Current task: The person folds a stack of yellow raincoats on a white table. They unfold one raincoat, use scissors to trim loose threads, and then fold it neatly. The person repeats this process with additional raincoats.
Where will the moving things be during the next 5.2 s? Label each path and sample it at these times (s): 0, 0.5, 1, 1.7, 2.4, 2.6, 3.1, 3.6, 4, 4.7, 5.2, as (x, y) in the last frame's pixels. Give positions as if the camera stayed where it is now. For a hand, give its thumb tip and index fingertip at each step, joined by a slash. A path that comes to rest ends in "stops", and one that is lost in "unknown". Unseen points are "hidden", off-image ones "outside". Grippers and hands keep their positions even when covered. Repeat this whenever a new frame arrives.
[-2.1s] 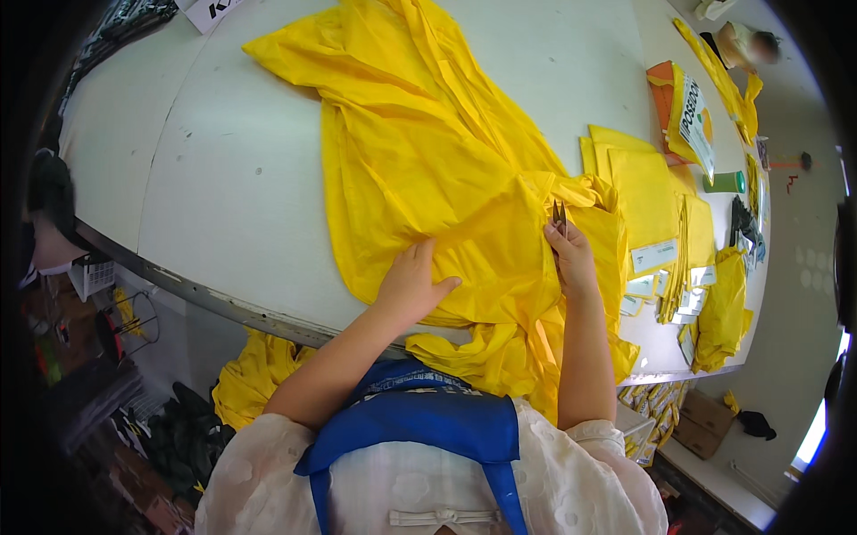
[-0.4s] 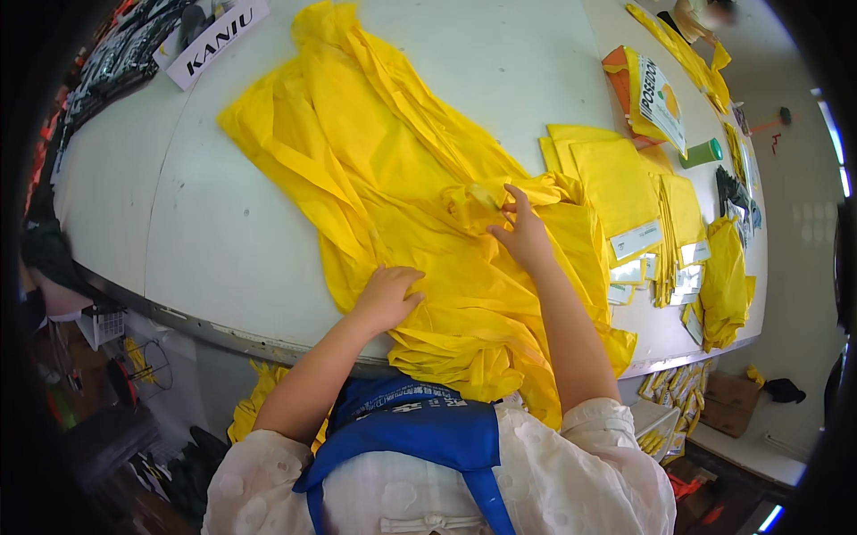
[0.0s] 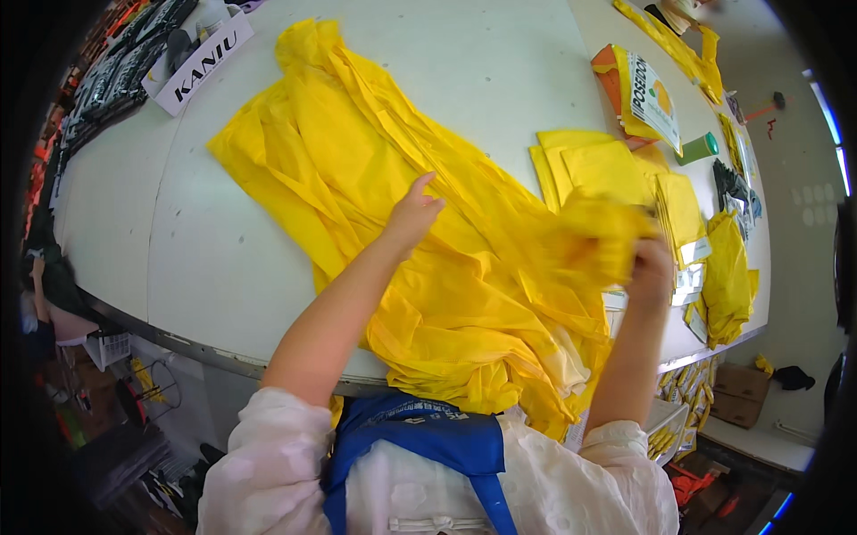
yellow raincoat: (422, 234) (431, 222) (416, 245) (410, 251) (395, 246) (389, 237) (347, 224) (330, 220) (326, 219) (326, 232) (337, 237)
small metal thread scissors: (509, 237) (520, 256) (473, 322) (551, 239) (420, 336) (436, 350) (380, 191) (372, 213) (369, 208) (361, 225) (362, 230)
left hand: (441, 203)/(431, 181) (449, 192)/(446, 184) (378, 276)/(395, 259) (377, 322)/(381, 284) (333, 250)/(323, 235) (328, 226)/(333, 215) (356, 250)/(352, 246) (367, 256)/(357, 254) (368, 263)/(359, 260) (282, 289)/(261, 272) (324, 303)/(317, 283)
right hand: (631, 235)/(623, 213) (515, 263)/(529, 246) (472, 325)/(459, 316) (518, 248)/(528, 242) (427, 347)/(425, 327) (443, 349)/(436, 336) (376, 210)/(370, 208) (382, 242)/(348, 225) (373, 242)/(353, 225) (358, 255)/(353, 248) (353, 267)/(349, 248)

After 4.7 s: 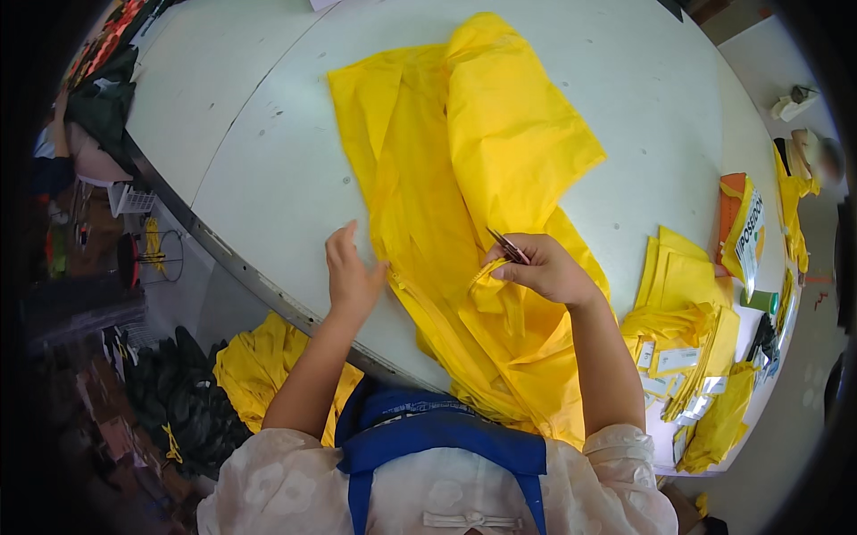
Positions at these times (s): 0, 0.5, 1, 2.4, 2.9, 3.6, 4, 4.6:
yellow raincoat: (469, 234) (468, 239) (468, 243) (477, 231) (482, 237) (482, 242) stops
small metal thread scissors: (509, 247) (513, 257) (513, 264) (480, 280) (501, 296) (525, 273) (537, 288) (537, 277)
left hand: (372, 253)/(357, 226) (410, 288)/(413, 267) (436, 292)/(432, 274) (452, 293)/(451, 288) (459, 304)/(459, 283) (460, 304)/(465, 296) (459, 299)/(462, 299) (463, 304)/(464, 289)
right hand: (493, 277)/(488, 265) (486, 289)/(488, 266) (489, 289)/(495, 275) (476, 296)/(484, 270) (493, 305)/(493, 282) (492, 281)/(504, 261) (501, 293)/(513, 277) (511, 284)/(521, 273)

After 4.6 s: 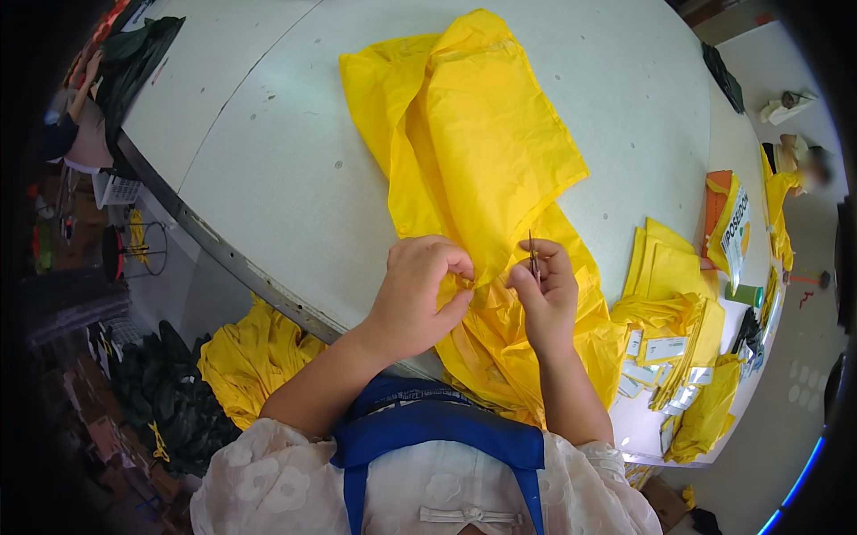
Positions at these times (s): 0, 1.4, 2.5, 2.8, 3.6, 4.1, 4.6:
yellow raincoat: (482, 227) (517, 247) (547, 312) (524, 300) (503, 352) (567, 329) (484, 281)
small metal thread scissors: (534, 261) (664, 335) (527, 464) (536, 367) (528, 227) (610, 414) (565, 413)
left hand: (461, 286)/(464, 270) (431, 260)/(438, 229) (349, 66)/(362, 68) (385, 152)/(431, 103) (501, 184)/(571, 130) unknown
right hand: (509, 267)/(518, 257) (654, 328)/(650, 332) (547, 457)/(550, 453) (531, 377)/(532, 364) (517, 254)/(510, 255) (603, 415)/(598, 428) (552, 420)/(556, 413)

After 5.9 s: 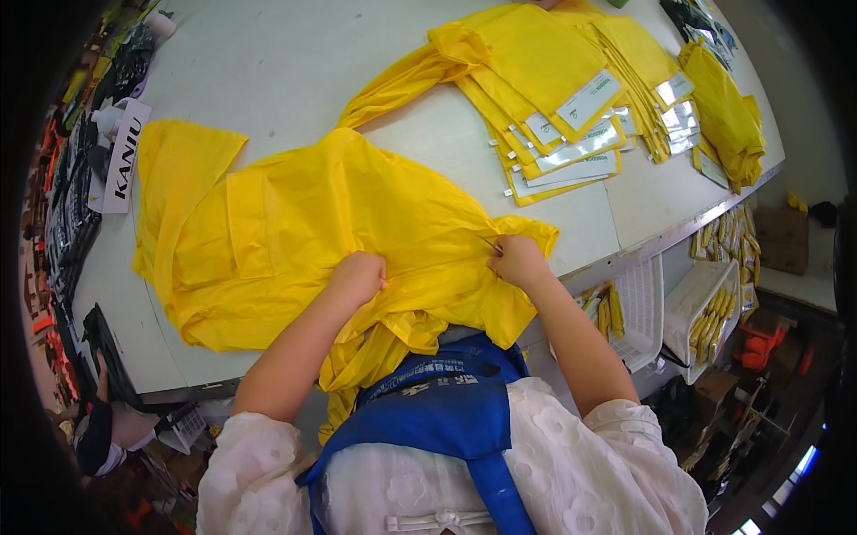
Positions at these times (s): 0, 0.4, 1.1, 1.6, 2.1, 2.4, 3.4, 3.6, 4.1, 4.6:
yellow raincoat: (341, 234) (339, 237) (304, 238) (305, 228) (304, 232) (304, 229) (250, 268) (254, 270) (273, 260) (240, 282)
small metal thread scissors: (493, 245) (509, 242) (348, 270) (361, 253) (368, 256) (369, 253) (288, 330) (264, 352) (286, 380) (257, 345)
left hand: (382, 286)/(378, 280) (397, 277)/(389, 271) (267, 315)/(265, 310) (288, 300)/(282, 299) (286, 297)/(282, 295) (285, 295)/(280, 294) (259, 365)/(253, 360) (252, 369)/(247, 361) (265, 278)/(254, 274) (238, 332)/(236, 331)
right hand: (490, 262)/(500, 258) (506, 244)/(513, 238) (355, 278)/(358, 267) (367, 269)/(372, 258) (368, 272)/(374, 261) (367, 270)/(373, 259) (288, 331)/(268, 318) (267, 360)/(251, 351) (288, 366)/(278, 365) (257, 340)/(244, 338)

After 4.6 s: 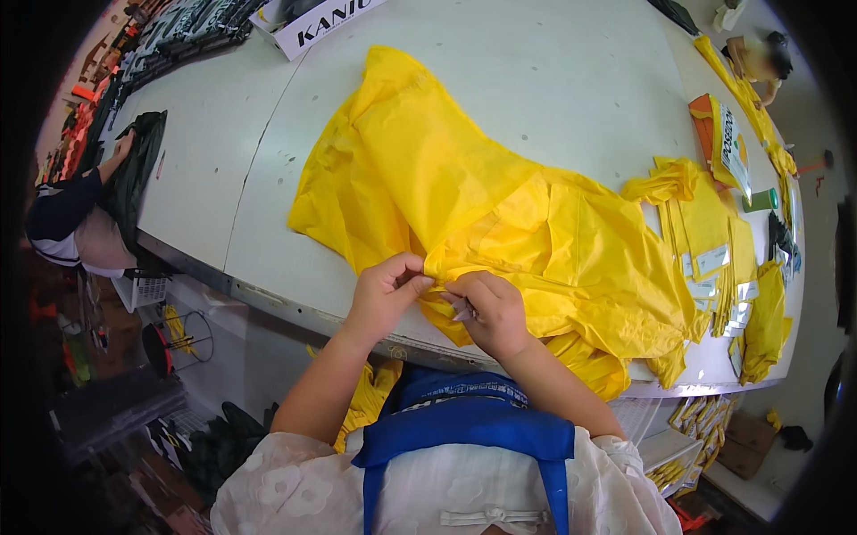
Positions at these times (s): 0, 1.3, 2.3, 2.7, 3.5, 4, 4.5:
yellow raincoat: (489, 241) (526, 221) (543, 250) (562, 246) (567, 245) (551, 255) (511, 249)
small metal thread scissors: (459, 308) (621, 238) (678, 302) (694, 316) (667, 298) (683, 245) (704, 271)
left hand: (430, 280)/(429, 277) (560, 230)/(528, 157) (564, 277)/(574, 257) (583, 275)/(585, 248) (581, 263)/(584, 244) (565, 333)/(568, 320) (439, 193)/(431, 165)
right hand: (455, 302)/(454, 292) (584, 245)/(585, 219) (598, 290)/(612, 275) (601, 292)/(616, 287) (612, 305)/(629, 287) (670, 250)/(677, 247) (625, 235)/(629, 228)

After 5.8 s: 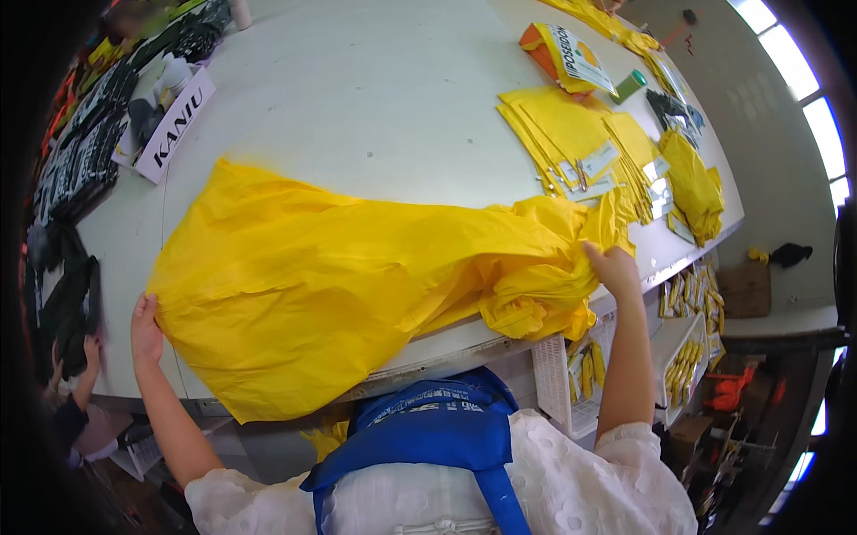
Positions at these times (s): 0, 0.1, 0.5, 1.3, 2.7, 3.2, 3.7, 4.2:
yellow raincoat: (375, 274) (369, 276) (422, 303) (429, 307) hidden (351, 107) (403, 230) (426, 228)
left hand: (152, 293)/(160, 287) (127, 284)/(135, 275) (83, 305)/(89, 294) (77, 308)/(84, 296) unknown
right hand: (596, 260)/(602, 269) (585, 274)/(593, 274) (675, 300)/(668, 289) (592, 322)/(596, 322) unknown

